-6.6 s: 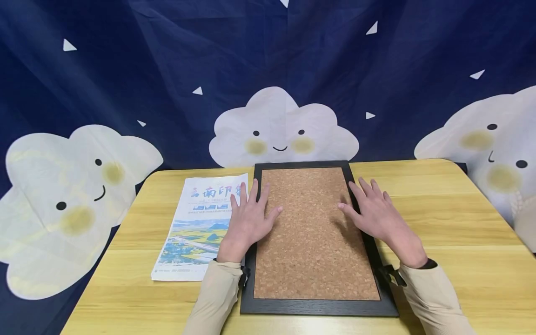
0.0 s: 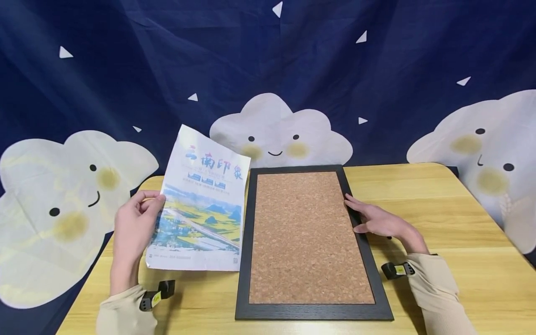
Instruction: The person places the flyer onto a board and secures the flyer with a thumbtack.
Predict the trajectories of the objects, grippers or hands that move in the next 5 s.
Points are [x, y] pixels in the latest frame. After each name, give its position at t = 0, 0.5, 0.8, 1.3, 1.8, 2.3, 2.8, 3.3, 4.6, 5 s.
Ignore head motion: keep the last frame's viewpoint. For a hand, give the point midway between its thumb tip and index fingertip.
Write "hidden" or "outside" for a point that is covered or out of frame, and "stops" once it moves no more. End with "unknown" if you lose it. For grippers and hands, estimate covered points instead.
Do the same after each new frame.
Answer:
colorful landscape flyer: [203, 204] [212, 184] [214, 186] [256, 200] [267, 217] [270, 221] [274, 228] stops
left hand: [159, 195] [162, 189] [163, 190] [216, 200] [234, 212] [237, 217] [239, 228] [240, 234] [236, 237] [238, 241]
right hand: [346, 215] [347, 216] [313, 220] stops

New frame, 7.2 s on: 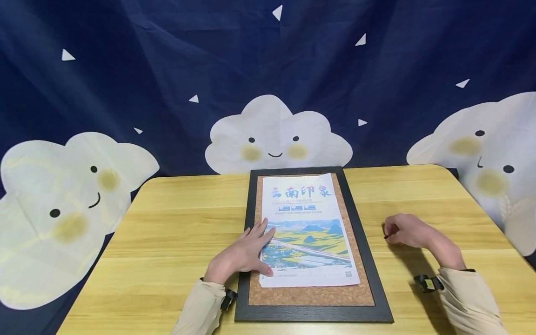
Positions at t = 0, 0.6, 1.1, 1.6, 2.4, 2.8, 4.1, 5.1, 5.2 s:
small dark thumbtack: [386, 237] [380, 236] [375, 235] [377, 237] [371, 224] [366, 214] [325, 193] [304, 191] [301, 190]
right hand: [388, 240] [380, 239] [377, 239] [378, 239] [375, 227] [370, 219] [327, 197] [305, 193] [304, 192]

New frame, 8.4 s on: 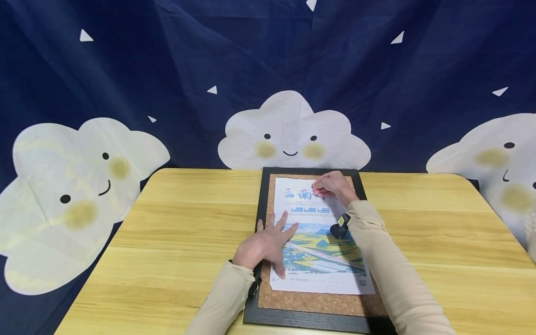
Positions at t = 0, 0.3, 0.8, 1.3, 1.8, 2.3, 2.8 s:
right hand: [312, 186] [313, 186] [314, 186] [314, 188] [314, 188] [328, 185] [343, 200]

